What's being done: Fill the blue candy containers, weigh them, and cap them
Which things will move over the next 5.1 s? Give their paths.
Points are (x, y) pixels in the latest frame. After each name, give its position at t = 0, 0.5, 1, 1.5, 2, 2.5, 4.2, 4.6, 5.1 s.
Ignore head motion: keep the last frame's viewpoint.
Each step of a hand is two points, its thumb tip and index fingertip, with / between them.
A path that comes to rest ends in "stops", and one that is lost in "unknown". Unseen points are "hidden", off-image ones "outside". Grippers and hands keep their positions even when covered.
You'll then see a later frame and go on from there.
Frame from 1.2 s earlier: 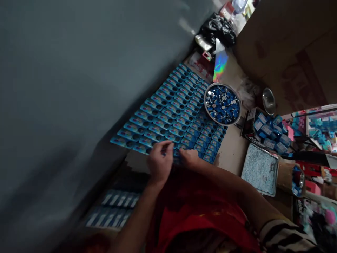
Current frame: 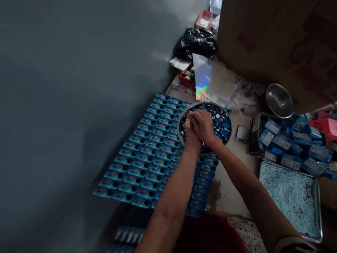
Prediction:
handful of blue round caps: hidden (199, 127) (162, 152) (89, 245) (95, 251) (126, 225) (149, 219) (155, 212) (150, 212)
left hand: (193, 116)/(197, 115) (197, 118)/(200, 117) (155, 142)/(160, 140) (82, 230)/(78, 235) (91, 236)/(84, 242) (124, 213)/(122, 216) (148, 206)/(151, 201) (154, 201)/(159, 193) (148, 202)/(155, 192)
right hand: (190, 116)/(187, 117) (219, 118)/(220, 114) (201, 145)/(204, 140) (161, 203)/(165, 198) (152, 196)/(154, 194) (130, 201)/(141, 202) (150, 211)/(145, 206) (145, 210)/(154, 199) (163, 187)/(163, 185)

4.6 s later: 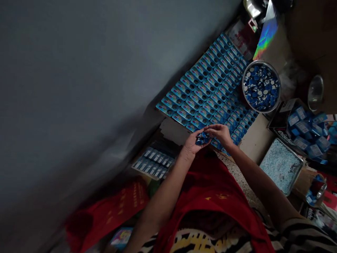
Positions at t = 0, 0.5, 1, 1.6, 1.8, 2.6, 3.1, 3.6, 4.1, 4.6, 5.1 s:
handful of blue round caps: (203, 138) (200, 137) (192, 132) (196, 136) (201, 135) (197, 131) (201, 131) (205, 132) (204, 129) (200, 123) hidden
left hand: (203, 130)/(206, 127) (200, 129)/(204, 125) (189, 122)/(196, 121) (198, 127)/(201, 126) (202, 126)/(207, 125) (193, 120)/(203, 121) unknown
right hand: (207, 130)/(208, 128) (212, 123)/(211, 122) (206, 119)/(206, 113) (204, 133)/(199, 132) (209, 124)/(206, 124) (205, 115)/(204, 113) (206, 127)/(203, 128) (210, 125)/(208, 124) (215, 117)/(212, 115) (212, 111)/(210, 104) (212, 121)/(212, 120)

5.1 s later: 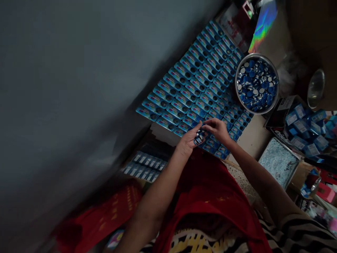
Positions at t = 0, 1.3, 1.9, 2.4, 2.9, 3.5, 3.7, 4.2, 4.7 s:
handful of blue round caps: hidden (195, 127) (181, 119) (187, 123) (171, 123) (171, 122) (165, 121) (168, 131) (170, 132)
right hand: (202, 126)/(202, 124) (200, 114)/(195, 112) (194, 96)/(193, 89) (190, 118)/(186, 119) (189, 98)/(188, 97) (179, 123)/(179, 122) (185, 109)/(184, 109) (183, 105)/(182, 101) (181, 120)/(178, 120)

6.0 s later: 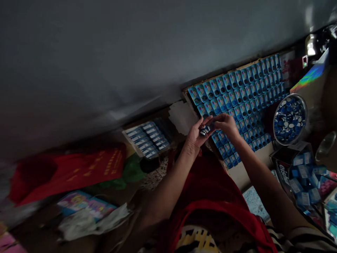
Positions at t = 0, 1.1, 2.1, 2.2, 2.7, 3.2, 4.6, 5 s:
handful of blue round caps: (204, 129) (195, 131) (189, 128) (196, 129) (214, 118) (205, 108) (204, 108) (202, 103)
left hand: (202, 118)/(210, 116) (196, 122)/(203, 119) (189, 114)/(195, 116) (196, 115)/(199, 117) (215, 108)/(220, 108) (210, 106)/(211, 99) (207, 103)/(215, 92) (202, 92)/(211, 87)
right hand: (213, 121)/(214, 119) (203, 130)/(198, 128) (202, 124)/(193, 121) (205, 127)/(195, 122) (227, 114)/(229, 115) (234, 90)/(231, 88) (229, 87)/(223, 84) (224, 90)/(225, 84)

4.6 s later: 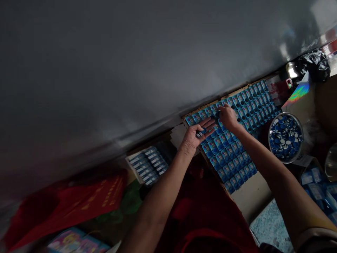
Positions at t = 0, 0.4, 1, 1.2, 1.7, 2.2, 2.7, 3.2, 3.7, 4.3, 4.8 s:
handful of blue round caps: (200, 134) (198, 130) (199, 138) (197, 137) (192, 136) (189, 138) (184, 136) hidden hidden hidden hidden
left hand: (202, 129)/(209, 118) (197, 121)/(206, 115) (194, 120)/(207, 118) (191, 120)/(203, 117) (179, 120)/(195, 115) (184, 124)/(195, 120) (176, 120)/(187, 116) (181, 123)/(191, 123) unknown
right hand: (222, 112)/(217, 110) (218, 114)/(219, 109) (205, 136)/(200, 136) (215, 119)/(212, 119) (212, 115)/(212, 112) (209, 124)/(207, 123) (206, 120)/(205, 116) (198, 132)/(196, 130) (202, 118)/(200, 118) (272, 139)/(268, 137) (263, 135)/(261, 133)

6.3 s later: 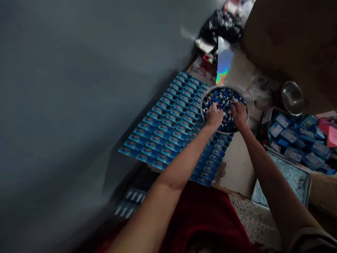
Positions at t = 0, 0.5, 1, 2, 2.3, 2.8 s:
handful of blue round caps: hidden hidden hidden (225, 108) (224, 111) (186, 117)
left hand: (220, 110)/(220, 106) (215, 96)/(219, 99) unknown
right hand: (231, 106)/(230, 105) (221, 96)/(217, 99) (227, 97)/(227, 95) (226, 107)/(225, 105) (237, 106)/(238, 107) (207, 99)/(209, 95)

